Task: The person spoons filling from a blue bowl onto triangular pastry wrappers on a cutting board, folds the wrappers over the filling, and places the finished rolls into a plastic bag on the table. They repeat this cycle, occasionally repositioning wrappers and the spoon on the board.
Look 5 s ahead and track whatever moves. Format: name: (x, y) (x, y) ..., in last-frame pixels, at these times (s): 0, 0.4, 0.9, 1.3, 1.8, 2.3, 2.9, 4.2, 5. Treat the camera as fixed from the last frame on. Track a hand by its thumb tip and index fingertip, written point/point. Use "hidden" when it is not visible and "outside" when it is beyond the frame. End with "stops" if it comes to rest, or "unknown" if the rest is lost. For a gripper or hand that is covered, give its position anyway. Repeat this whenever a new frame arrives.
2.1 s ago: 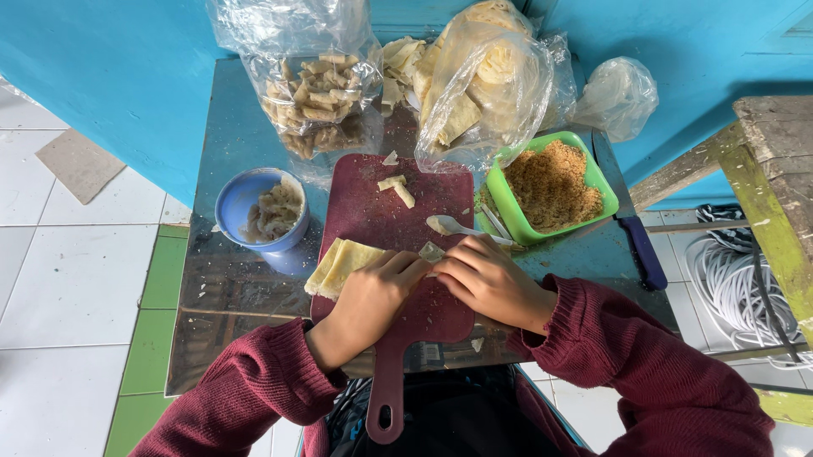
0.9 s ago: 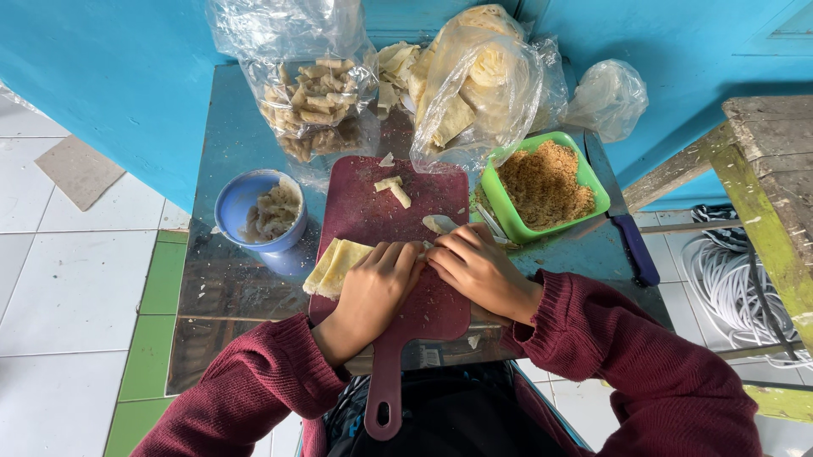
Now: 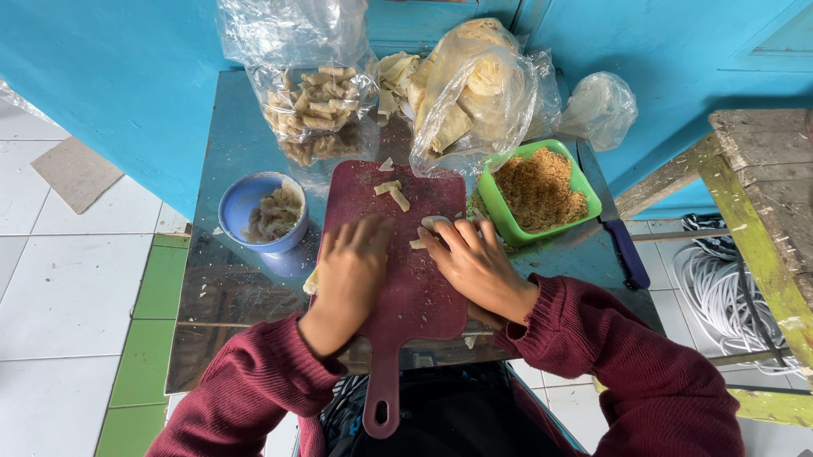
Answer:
white plastic spoon: (447, 226) (447, 226) (447, 226) (447, 226) (447, 226) (447, 226) (447, 226) (434, 259) (454, 233)
pale pastry wrapper roll: (422, 244) (415, 220) (428, 192) stops
pale triangular pastry wrapper: hidden hidden hidden hidden (356, 252) (359, 272) (416, 267) (416, 278) (416, 275)
left hand: (380, 240)/(388, 219) (369, 265)/(366, 246) (372, 269)/(361, 258) (348, 259)/(329, 242) (348, 263)/(350, 235) (353, 279)/(360, 260) (405, 261)/(394, 219) (401, 286)/(410, 272) (400, 285)/(406, 273)
right hand: (439, 256)/(424, 229) (425, 226)/(419, 210) (397, 275)/(381, 267) (382, 266)/(368, 253) (373, 264)/(368, 252) (378, 258)/(365, 247) (424, 266)/(427, 245) (443, 273)/(426, 257) (452, 251)/(445, 242)

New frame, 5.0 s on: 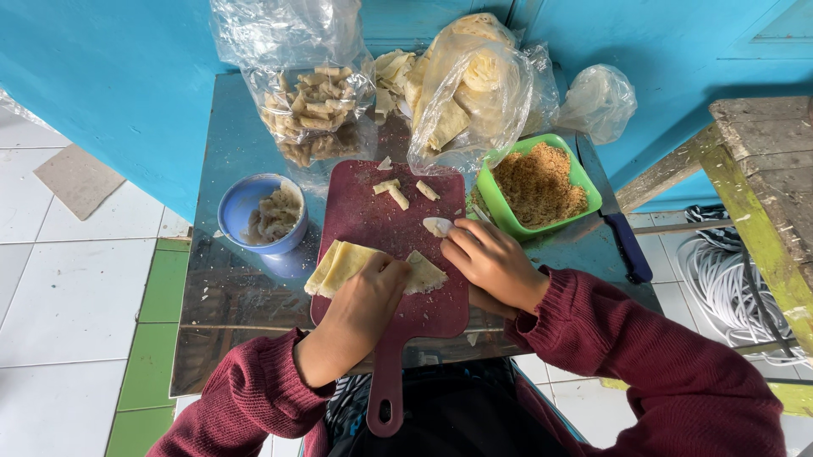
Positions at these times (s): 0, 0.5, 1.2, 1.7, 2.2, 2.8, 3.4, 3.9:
left hand: (402, 284)/(408, 272) (401, 276)/(394, 266) (403, 275)/(390, 268) (400, 279)/(392, 267) (411, 285)/(395, 261) (404, 275)/(393, 247) (416, 281)/(405, 261) (419, 281)/(410, 260)
right hand: (454, 249)/(447, 240) (516, 211)/(512, 196) (531, 189)/(532, 184) (414, 285)/(414, 277) (423, 279)/(419, 273) (419, 284)/(423, 276) (441, 278)/(447, 268) (434, 272)/(430, 267)

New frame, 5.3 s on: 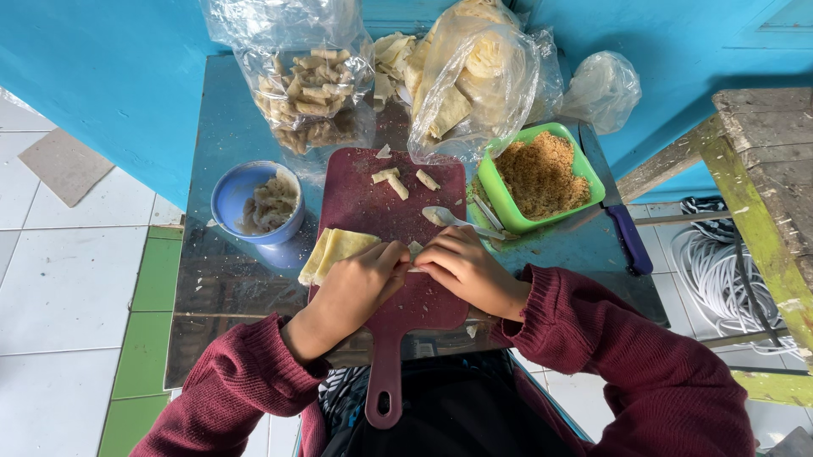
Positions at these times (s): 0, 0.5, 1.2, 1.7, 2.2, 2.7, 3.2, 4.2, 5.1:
pale triangular pastry wrapper: (415, 258) (415, 258) (414, 251) (413, 251) (410, 242) (407, 236) (423, 218) (457, 180) (457, 180)
left hand: (406, 272)/(401, 260) (409, 262)/(404, 256) (409, 268)/(407, 255) (404, 263)/(406, 250) (398, 260)/(403, 242) (342, 252)/(353, 226) (375, 271)/(360, 248) (344, 246)/(336, 228) (335, 248)/(328, 225)
right hand: (420, 273)/(419, 266) (423, 268)/(422, 262) (423, 266)/(422, 258) (419, 266)/(418, 255) (428, 256)/(419, 241) (424, 251)/(411, 227) (430, 181)/(433, 168) (392, 270)/(366, 254) (372, 283)/(347, 264)

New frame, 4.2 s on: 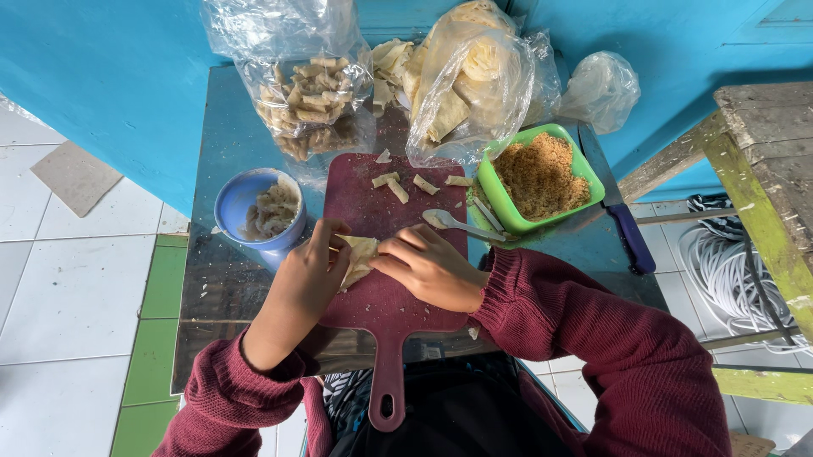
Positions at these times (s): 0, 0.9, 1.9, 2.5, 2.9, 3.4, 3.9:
white plastic spoon: (460, 226) (460, 226) (460, 226) (454, 224) (445, 242) (443, 243) (458, 221)
pale triangular pastry wrapper: (354, 253) (349, 252) (298, 228) (416, 262) (420, 267) (415, 269) (424, 268)
left hand: (348, 251)/(340, 233) (338, 252)/(332, 230) (276, 212)/(265, 193) (428, 293)/(439, 264) (434, 304)/(445, 275) (432, 310)/(441, 287) (433, 309)/(444, 282)
right hand: (396, 273)/(370, 257) (377, 286)/(351, 268) (374, 294)/(353, 280) (459, 232)/(455, 218) (458, 249)/(436, 243) (451, 261)/(428, 240) (466, 240)/(454, 227)

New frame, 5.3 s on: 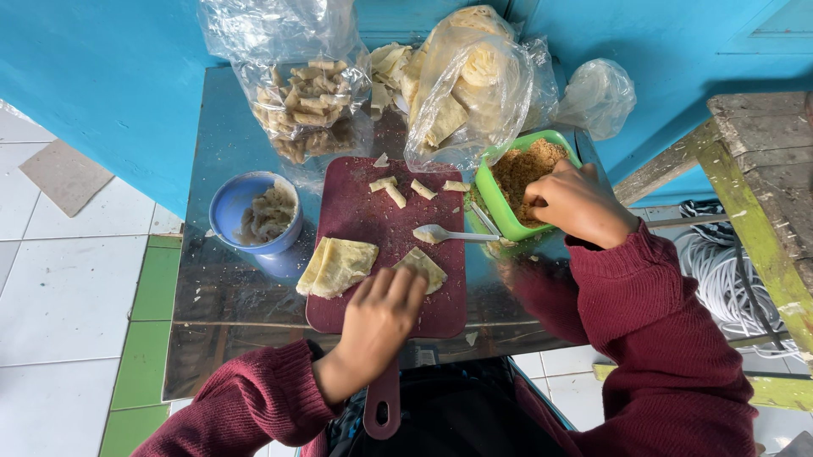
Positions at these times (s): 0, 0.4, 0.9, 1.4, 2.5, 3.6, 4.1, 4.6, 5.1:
left hand: (407, 297)/(418, 272) (407, 292)/(385, 276) (413, 286)/(402, 265) (413, 294)/(398, 274) (420, 290)/(395, 265) (414, 271)/(404, 261) (418, 281)/(406, 262) (408, 305)/(406, 282) (406, 291)/(411, 276)
right hand: (535, 214)/(530, 206) (524, 207)/(525, 197) (521, 206)/(522, 202) (452, 255)/(454, 252) (420, 280)/(417, 273) (441, 274)/(447, 263) (429, 271)/(430, 261) (439, 301)/(422, 282) (422, 313)/(423, 277)

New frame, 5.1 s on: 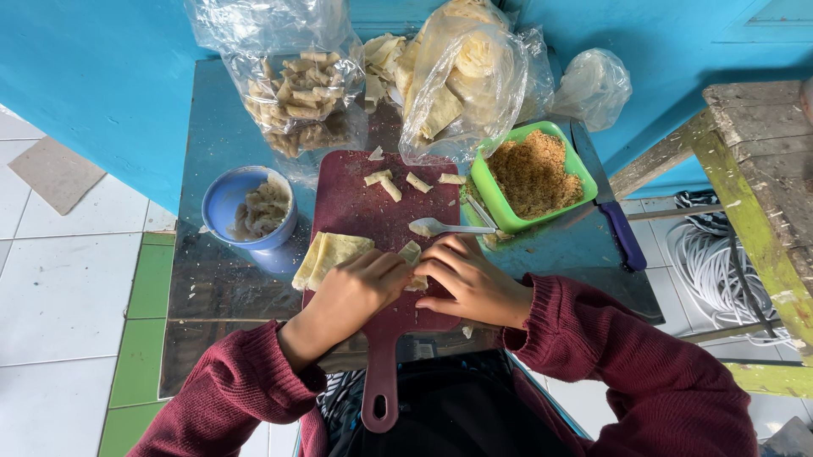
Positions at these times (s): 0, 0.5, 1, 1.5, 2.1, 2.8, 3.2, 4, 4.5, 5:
pale triangular pastry wrapper: (412, 265) (411, 260) (412, 258) (409, 255) (411, 252) (412, 239) (407, 235) (402, 161) stops
pale triangular pastry wrapper: hidden hidden hidden hidden hidden hidden hidden hidden (341, 241) (256, 210)
left hand: (403, 287)/(407, 271) (412, 300)/(401, 268) (404, 267)/(404, 261) (407, 286)/(402, 267) (396, 273)/(403, 256) (393, 260)/(406, 234) (344, 238)/(355, 225) (366, 236)/(352, 237) (332, 221)/(323, 221) (238, 199)/(232, 199)
right hand: (419, 308)/(419, 272) (421, 274)/(419, 268) (418, 270)/(418, 264) (420, 285)/(419, 270) (421, 270)/(421, 261) (432, 264)/(416, 242) (424, 249)/(411, 221) (401, 238)/(394, 229) (392, 265)/(367, 252) (381, 269)/(351, 257)

